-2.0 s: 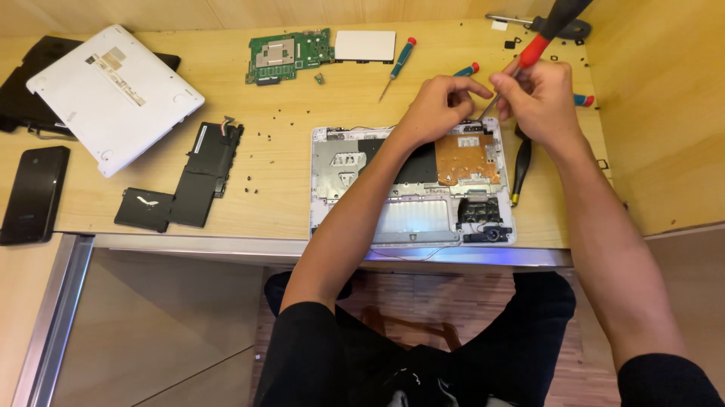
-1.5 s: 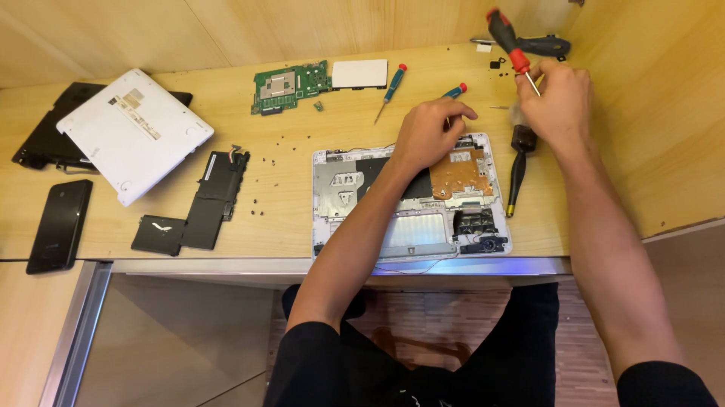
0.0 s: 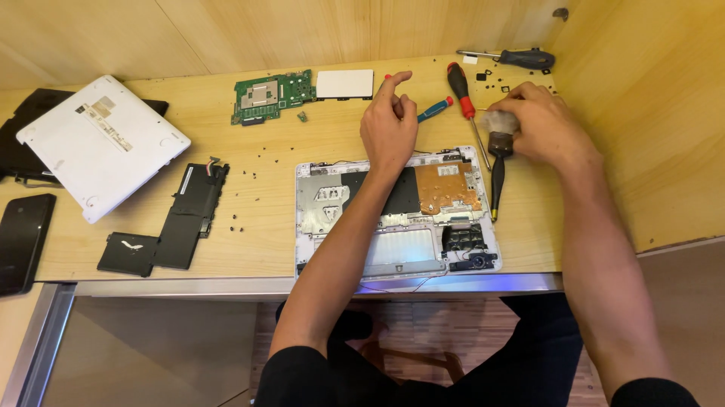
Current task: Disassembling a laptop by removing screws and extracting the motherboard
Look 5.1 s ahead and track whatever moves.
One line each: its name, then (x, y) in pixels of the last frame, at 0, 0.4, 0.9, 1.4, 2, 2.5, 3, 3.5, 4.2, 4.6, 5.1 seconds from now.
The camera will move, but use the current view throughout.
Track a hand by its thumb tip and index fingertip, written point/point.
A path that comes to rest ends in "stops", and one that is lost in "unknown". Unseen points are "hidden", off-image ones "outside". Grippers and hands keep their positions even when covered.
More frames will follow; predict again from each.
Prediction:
black-handled dusting brush: (500, 161) (513, 126) (506, 126) (493, 102) (501, 110) (419, 173) (335, 220) (386, 169) (551, 66) (538, 88) (516, 99)
left hand: (402, 101)/(410, 77) (442, 103)/(452, 92) (510, 154)/(495, 160) (471, 102)/(485, 142) (353, 280)/(324, 222) (360, 275)/(345, 238) (395, 291)/(361, 244) (367, 267)/(360, 245) (331, 179)/(338, 165) (301, 121)/(294, 112) (287, 109)/(282, 94)
right hand: (511, 136)/(491, 111) (527, 96)/(528, 85) (509, 105)/(519, 82) (479, 90)/(477, 84) (488, 114)/(494, 115) (409, 184)/(418, 197) (336, 238)/(327, 215) (392, 179)/(390, 161) (523, 70)/(531, 83) (519, 93)/(545, 105) (505, 103)/(527, 103)

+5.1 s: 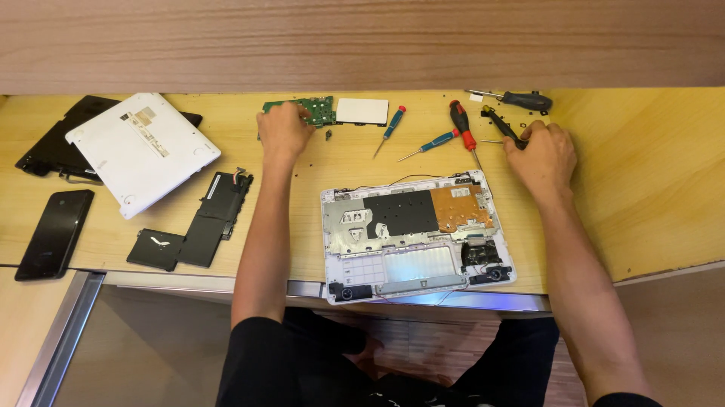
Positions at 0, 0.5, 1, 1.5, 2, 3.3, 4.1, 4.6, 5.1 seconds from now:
green motherboard: (302, 113) (301, 124) (328, 106) (503, 220) (491, 186) (468, 179) (486, 210) (485, 211) (488, 190)
left hand: (311, 128)/(308, 116) (307, 138)/(282, 120) (317, 106)/(302, 94) (460, 227)/(494, 202) (471, 197)/(478, 169) (449, 183)/(447, 147) (463, 216)/(462, 179) (462, 218)/(460, 184) (472, 196)/(470, 154)
right hand: (506, 140)/(525, 141) (508, 142)/(526, 144) (529, 122)/(536, 122) (525, 234)/(531, 200) (509, 213)/(530, 212) (487, 251)/(491, 241) (499, 244)/(519, 236) (503, 256)/(522, 237) (503, 241)/(491, 232)

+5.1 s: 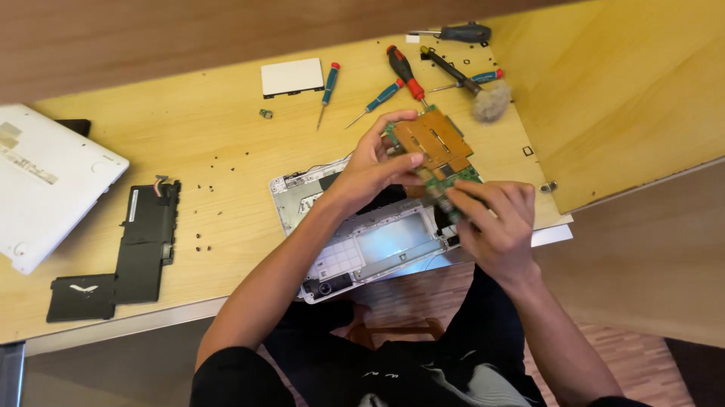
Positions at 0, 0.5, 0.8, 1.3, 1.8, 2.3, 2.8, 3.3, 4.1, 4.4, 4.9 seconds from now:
green motherboard: (437, 155) (439, 140) (405, 131) (422, 158) (431, 175) (443, 191) (439, 184) (443, 190) (447, 185) (446, 187) (447, 194)
left hand: (422, 160)/(412, 111) (413, 130)/(402, 104) (388, 110)/(375, 116) (413, 139)/(391, 109) (420, 161)/(398, 129) (434, 178)/(413, 141) (429, 174)/(409, 139) (448, 225)/(436, 145) (458, 211)/(443, 210) (456, 206)/(449, 206) (456, 241)/(463, 189)
right hand: (463, 203)/(450, 197) (470, 174)/(476, 165) (469, 204)/(468, 186) (452, 212)/(455, 200) (459, 211)/(479, 196) (461, 213)/(495, 207) (477, 207)/(496, 198) (467, 217)/(495, 215) (471, 219)/(479, 196) (473, 221)/(479, 202) (473, 236)/(476, 216)

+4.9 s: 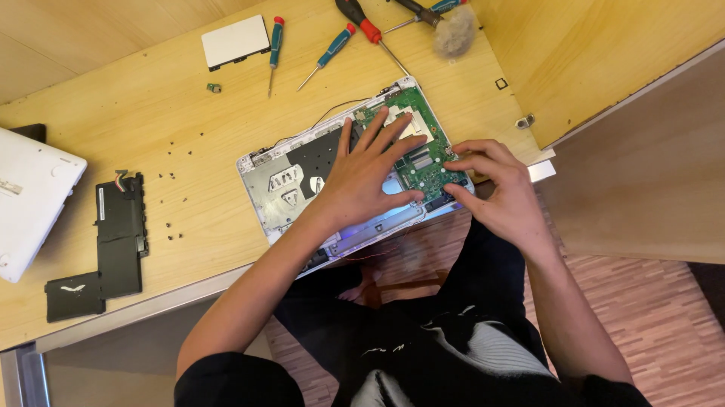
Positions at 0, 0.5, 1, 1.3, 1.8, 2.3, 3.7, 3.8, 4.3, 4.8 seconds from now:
large red and black screwdriver: (370, 31) (370, 31) (370, 31) (370, 31) (370, 31) (372, 28) outside outside outside outside
green motherboard: (413, 146) (415, 144) (412, 142) (409, 144) (408, 147) (393, 145) stops
left hand: (424, 196)/(427, 139) (422, 198)/(426, 141) (419, 202)/(413, 156) (414, 204)/(411, 153) (415, 202)/(407, 151) (398, 204)/(392, 150) (234, 127)/(235, 125) (288, 128)/(286, 129) (349, 113)/(347, 100) (335, 119)/(348, 104)
right hand: (443, 188)/(443, 166) (450, 174)/(448, 149) (449, 177)/(435, 142) (442, 178)/(428, 143) (401, 69)/(397, 68) (386, 51)/(397, 54) outside outside stops

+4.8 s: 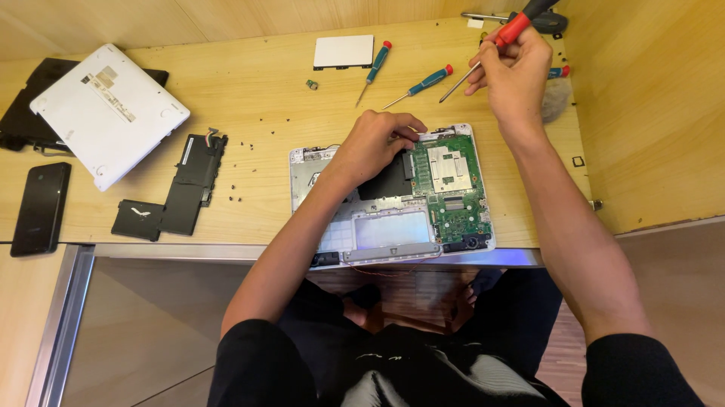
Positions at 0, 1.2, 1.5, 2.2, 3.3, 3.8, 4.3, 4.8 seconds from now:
large red and black screwdriver: (513, 29) (509, 35) (509, 37) (505, 38) (458, 76) (453, 81) (441, 98) (436, 93)
left hand: (405, 145)/(422, 136) (400, 151)/(403, 154) (418, 144)/(404, 149) (410, 134)/(406, 142) (416, 154)/(416, 144) (416, 154)/(416, 143) (416, 155)/(416, 143) (408, 139)/(414, 141)
right hand: (485, 43)/(484, 42) (479, 46)/(481, 47) (479, 48)/(480, 48) (474, 49)/(475, 50) (434, 95)/(436, 98) (429, 98)/(437, 104) (424, 113)/(429, 116) (417, 111)/(430, 111)

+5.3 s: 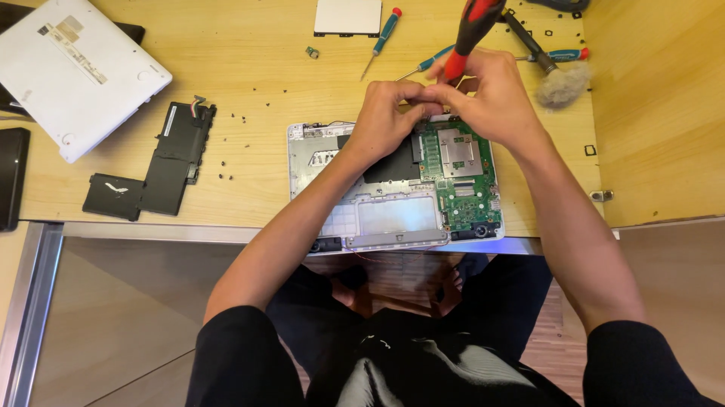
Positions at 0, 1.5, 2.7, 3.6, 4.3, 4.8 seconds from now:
large red and black screwdriver: (455, 66) (466, 80) (452, 78) (508, 89) (502, 95) (525, 83)
left hand: (440, 107)/(445, 102) (438, 114)/(452, 110) (208, 150)/(216, 145) (232, 110)/(236, 112) (243, 97)/(245, 98) (446, 209)/(441, 208)
right hand: (420, 87)/(430, 83) (438, 107)/(438, 100) (426, 83)/(457, 113) (455, 55)/(480, 102) (454, 56)/(489, 101) (479, 39)/(510, 86)

